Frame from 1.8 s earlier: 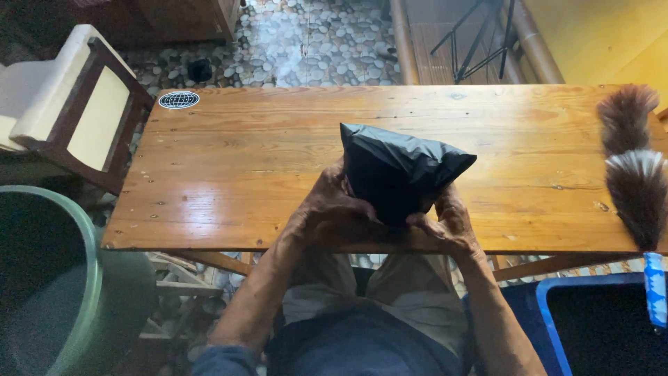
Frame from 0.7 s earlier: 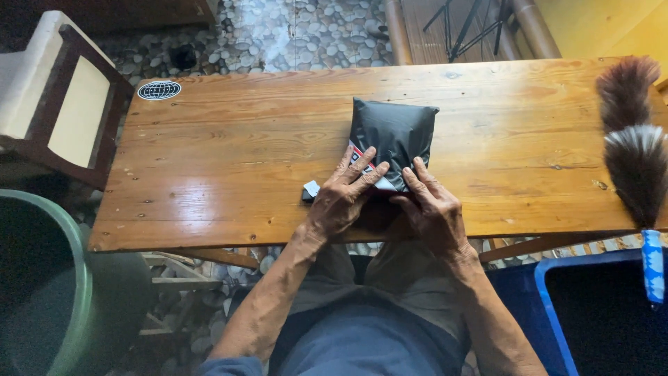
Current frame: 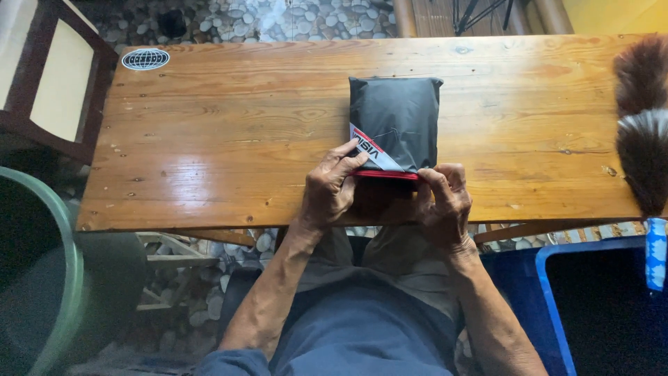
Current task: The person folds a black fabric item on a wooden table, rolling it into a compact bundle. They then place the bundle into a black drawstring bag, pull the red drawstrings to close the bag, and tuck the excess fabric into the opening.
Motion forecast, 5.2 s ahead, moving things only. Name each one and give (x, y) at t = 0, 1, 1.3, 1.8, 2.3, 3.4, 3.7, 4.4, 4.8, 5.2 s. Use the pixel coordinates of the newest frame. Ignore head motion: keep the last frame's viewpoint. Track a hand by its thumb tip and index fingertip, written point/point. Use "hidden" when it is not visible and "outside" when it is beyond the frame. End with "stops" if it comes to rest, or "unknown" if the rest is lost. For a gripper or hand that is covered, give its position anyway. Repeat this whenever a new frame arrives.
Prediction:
black pouch with red zipper: (394, 129) (392, 132) (394, 130) (395, 131) (398, 133) (341, 172) (340, 174) (342, 166) (343, 168) (346, 171)
left hand: (356, 171)/(370, 157) (360, 176)/(356, 177) (353, 183)/(352, 171) (351, 178)/(353, 176) (353, 183)/(353, 177) (393, 170)/(377, 131) (391, 179)/(380, 134) (384, 183)/(377, 146) (389, 192)/(392, 151) (394, 187)/(403, 147)
right hand: (423, 181)/(418, 173) (364, 125)/(394, 88) (362, 129)/(393, 87) (349, 157)/(394, 85) (438, 122)/(436, 91) (396, 185)/(402, 178) (399, 166)/(400, 166) (350, 151)/(375, 136) (322, 135)/(351, 118) (407, 140)/(408, 125)

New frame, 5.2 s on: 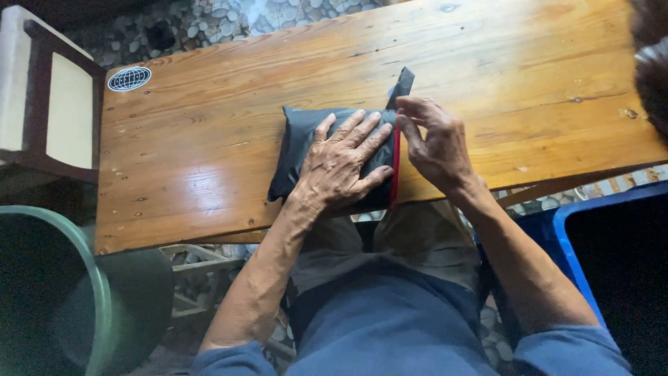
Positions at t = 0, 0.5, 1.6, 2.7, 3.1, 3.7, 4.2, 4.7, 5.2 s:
black pouch with red zipper: (337, 160) (340, 145) (339, 140) (349, 152) (355, 188) (334, 197) (362, 202) (370, 195) (358, 196)
left hand: (389, 169)/(393, 126) (389, 162)/(396, 120) (377, 194)/(391, 180) (383, 188)/(385, 168) (332, 145)/(332, 135) (324, 150)/(324, 137) (338, 154)/(339, 139) (342, 149)/(344, 139) (317, 143)/(320, 133)
right hand: (396, 119)/(394, 103) (379, 204)/(399, 190) (394, 193)/(390, 189) (378, 191)/(384, 189) (350, 178)/(342, 144) (327, 166)/(312, 136) (305, 167)/(297, 158) (343, 131)/(319, 144) (340, 153)/(324, 137)

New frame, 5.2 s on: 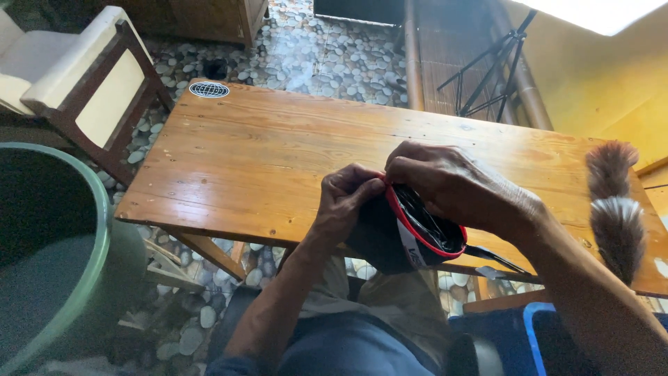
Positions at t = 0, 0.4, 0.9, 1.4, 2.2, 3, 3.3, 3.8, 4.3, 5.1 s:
black pouch with red zipper: (399, 228) (386, 218) (378, 215) (374, 216) (376, 230) (386, 229) (377, 224) (381, 211) (382, 212) (378, 216)
left hand: (380, 181)/(383, 175) (363, 172)/(367, 167) (377, 190)/(356, 164) (374, 191)/(363, 166) (373, 202)/(367, 182) (361, 190)/(361, 184) (350, 184)/(351, 177) (382, 210)/(359, 165) (387, 210)/(376, 175) (386, 208)/(380, 185)
right hand: (396, 192)/(389, 177) (381, 218)/(386, 174) (381, 195)/(382, 175) (380, 198)/(374, 185) (373, 205)/(359, 188) (374, 200)/(363, 185) (384, 210)/(377, 187) (390, 206)/(393, 178) (397, 208)/(391, 196) (395, 214)/(376, 198)

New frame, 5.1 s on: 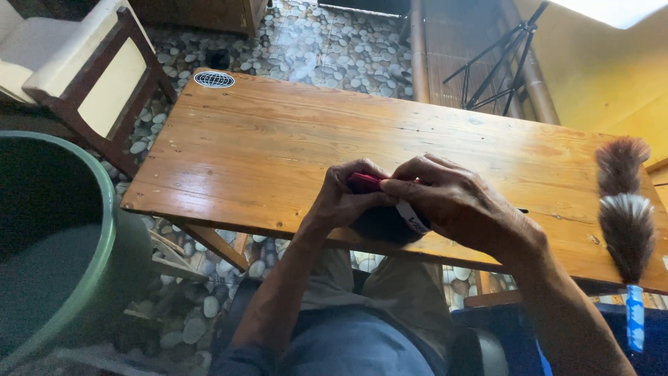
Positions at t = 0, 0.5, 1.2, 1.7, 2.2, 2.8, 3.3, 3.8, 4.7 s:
black pouch with red zipper: (388, 211) (386, 213) (397, 214) (400, 205) (403, 207) (394, 212) (395, 212) (392, 214) (405, 216)
left hand: (396, 203)/(390, 179) (394, 201)/(386, 180) (392, 199)/(384, 179) (391, 199)/(395, 171) (394, 203)/(407, 187) (401, 197)/(409, 186) (400, 198)/(406, 187) (401, 210)/(402, 198) (393, 211)/(401, 199)
right hand: (407, 209)/(388, 193) (385, 195)/(392, 190) (409, 198)/(405, 195) (427, 226)/(432, 191) (422, 205)/(426, 181) (428, 205)/(396, 196) (416, 201)/(398, 198) (399, 204)/(400, 187) (446, 204)/(423, 195)

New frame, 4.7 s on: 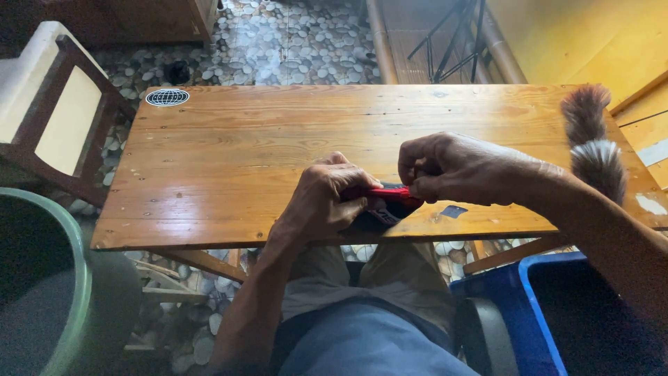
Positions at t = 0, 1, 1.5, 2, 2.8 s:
black pouch with red zipper: (382, 207) (387, 182) (384, 181) (388, 177) (393, 163)
left hand: (369, 204)/(374, 191) (401, 252)/(403, 218) (401, 232)/(393, 205) (381, 154)/(382, 133) (363, 149)/(357, 132)
right hand: (421, 188)/(397, 182) (409, 146)/(404, 135) (356, 156)/(378, 136) (396, 137)/(408, 114) (449, 119)/(420, 115)

